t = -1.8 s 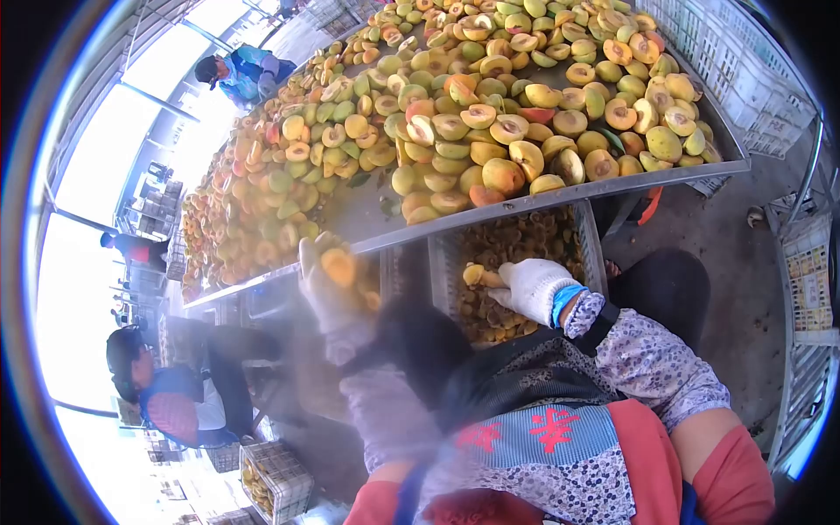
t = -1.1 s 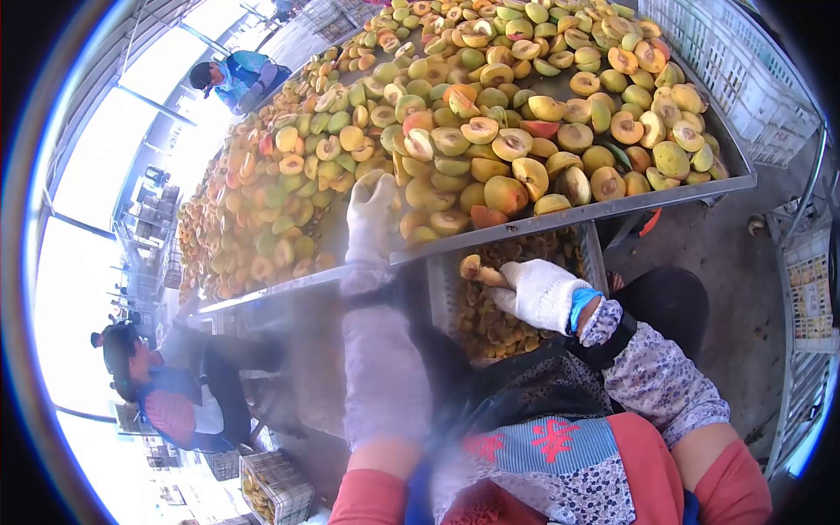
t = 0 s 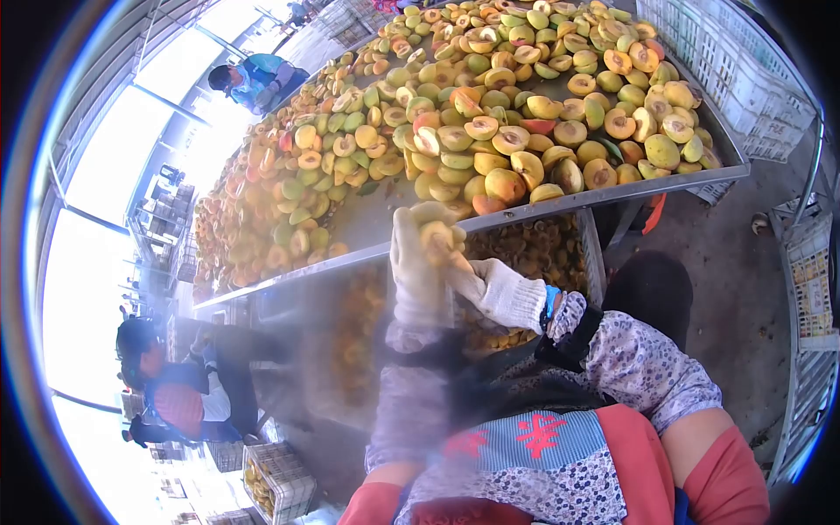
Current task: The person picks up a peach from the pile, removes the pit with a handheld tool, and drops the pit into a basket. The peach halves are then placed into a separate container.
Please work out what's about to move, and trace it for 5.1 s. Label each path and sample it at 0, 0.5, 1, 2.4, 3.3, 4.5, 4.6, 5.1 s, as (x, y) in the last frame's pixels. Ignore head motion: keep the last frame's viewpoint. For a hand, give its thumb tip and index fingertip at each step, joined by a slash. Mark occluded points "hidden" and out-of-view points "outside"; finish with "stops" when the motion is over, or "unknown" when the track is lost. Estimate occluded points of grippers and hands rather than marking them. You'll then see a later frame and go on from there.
wooden-handled pitting tool: (458, 261) (451, 264) (447, 271) (475, 254) (463, 233) (455, 259) (465, 281) (478, 255)
yellow-orange peach half: hidden hidden hidden hidden (439, 210) (442, 236) (397, 243) hidden
left hand: (404, 214)/(437, 211) (408, 208)/(436, 208) (397, 209)/(431, 210) (427, 214)/(411, 196) (420, 184)/(443, 184) (419, 202)/(440, 206) (371, 218)/(382, 212) (436, 205)/(408, 199)
right hand: (447, 274)/(447, 287) (436, 272)/(447, 299) (439, 277)/(460, 318) (475, 269)/(493, 258) (457, 247)/(476, 244) (453, 276)/(465, 309) (453, 295)/(463, 305) (476, 272)/(496, 266)

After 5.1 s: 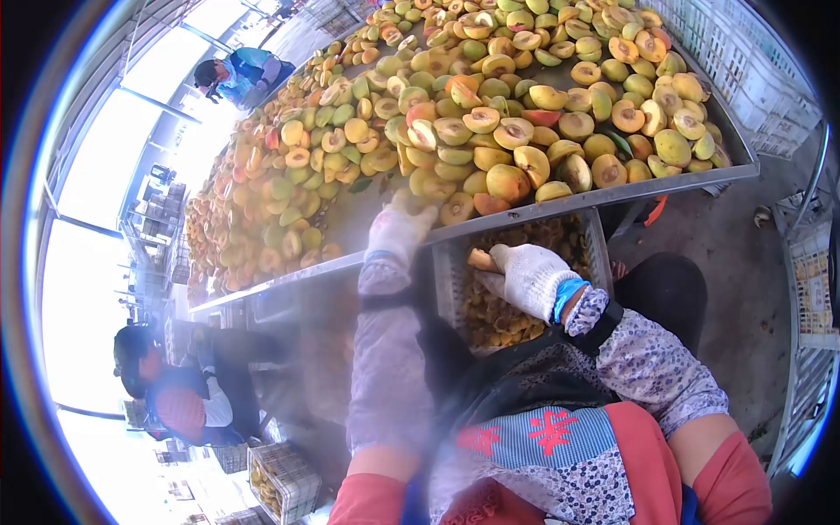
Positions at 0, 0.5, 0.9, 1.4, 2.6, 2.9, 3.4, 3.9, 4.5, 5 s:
wooden-handled pitting tool: (482, 260) (473, 232) (463, 241) (460, 264) (458, 273) (492, 285) (486, 261) (465, 228) (467, 253) (472, 249)
yellow-orange peach half: (412, 203) (439, 215) (439, 231) (440, 242) (445, 252) (348, 267) hidden hidden hidden hidden
yellow-orange peach half: hidden hidden hidden hidden hidden hidden hidden (414, 203) (446, 234) (449, 231)
left hand: (434, 204)/(403, 197) (419, 186)/(446, 184) (409, 200)/(440, 201) (407, 198)/(441, 208) (449, 215)/(471, 214) (313, 243)/(329, 231) (436, 200)/(430, 174) (389, 171)/(422, 177) (407, 194)/(464, 212) (404, 184)/(448, 183)
right hand: (480, 279)/(501, 270) (469, 246)/(481, 245) (460, 257)/(476, 250) (445, 277)/(446, 277) (458, 278)/(475, 324) (486, 302)/(506, 292) (487, 277)/(504, 267) (458, 248)/(479, 245) (456, 269)/(461, 266) (463, 260)/(471, 285)

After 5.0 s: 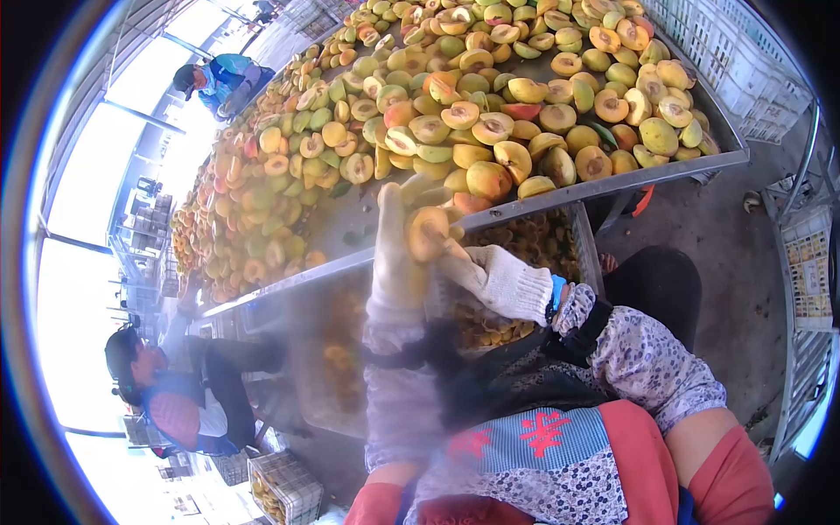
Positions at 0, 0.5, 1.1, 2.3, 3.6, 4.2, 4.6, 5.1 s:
wooden-handled pitting tool: (453, 251) (458, 258) (451, 270) (471, 259) (453, 258) (451, 265) (449, 273) (476, 297)
yellow-orange peach half: (392, 196) (392, 196) (392, 196) (388, 197) (426, 242) (433, 242) (435, 253) (375, 255)
left hand: (379, 188)/(425, 184) (411, 204)/(435, 197) (410, 206)/(435, 202) (396, 184)/(374, 184) (397, 205)/(435, 218) (412, 199)/(439, 203) (441, 226)/(452, 204) (330, 222)/(356, 206)
right hand: (444, 264)/(455, 287) (449, 275)/(457, 275) (443, 283)/(453, 313) (470, 274)/(489, 265) (448, 275)/(464, 274) (443, 277)/(462, 318) (453, 277)/(474, 320) (472, 313)/(483, 305)

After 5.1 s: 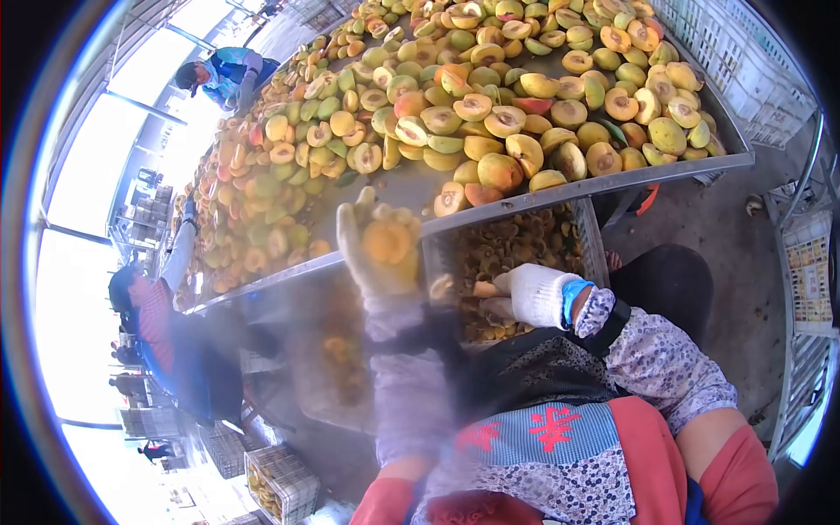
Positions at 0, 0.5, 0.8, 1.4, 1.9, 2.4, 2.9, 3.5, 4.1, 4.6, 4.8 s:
wooden-handled pitting tool: (486, 289) (490, 262) (488, 244) (466, 232) (462, 250) (459, 252) (461, 257) (493, 272) (493, 259) (485, 243) (474, 221)
yellow-orange peach half: (449, 199) (449, 199) (453, 189) (441, 216) (440, 228) (442, 230) (455, 233) (422, 254) hidden hidden hidden
left hand: (341, 209)/(368, 193) (442, 188)/(413, 173) (457, 186)/(443, 177) (409, 188)/(430, 183) (427, 198)/(441, 192) (416, 193)/(437, 183) (448, 188)/(467, 188) (402, 202)/(422, 192) (435, 160)/(412, 153) (422, 187)/(421, 167) (402, 192)/(398, 163)
right hand: (482, 304)/(491, 298) (491, 280)/(507, 275) (490, 257)/(504, 257) (461, 245)/(473, 238) (454, 265)/(459, 265) (453, 267)/(460, 304) (457, 264)/(475, 307) (494, 292)/(513, 283) (498, 276)/(507, 271) (487, 265)/(502, 249) (470, 240)/(473, 229)

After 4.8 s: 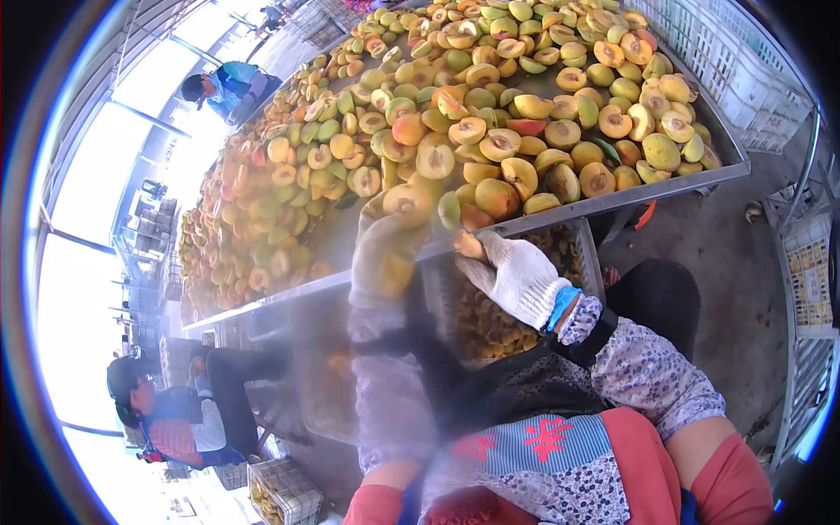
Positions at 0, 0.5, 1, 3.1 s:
wooden-handled pitting tool: (469, 245) (452, 246) (453, 257) (491, 310)
yellow peach half: (407, 205) (421, 231) (427, 246) (314, 308)
left hand: (398, 219)/(394, 190) (390, 218)/(412, 204) (393, 223)/(414, 219) (304, 279)/(291, 275)
right hand: (465, 264)/(468, 252) (450, 265)/(457, 256) (452, 267)/(469, 263) (481, 322)/(503, 315)

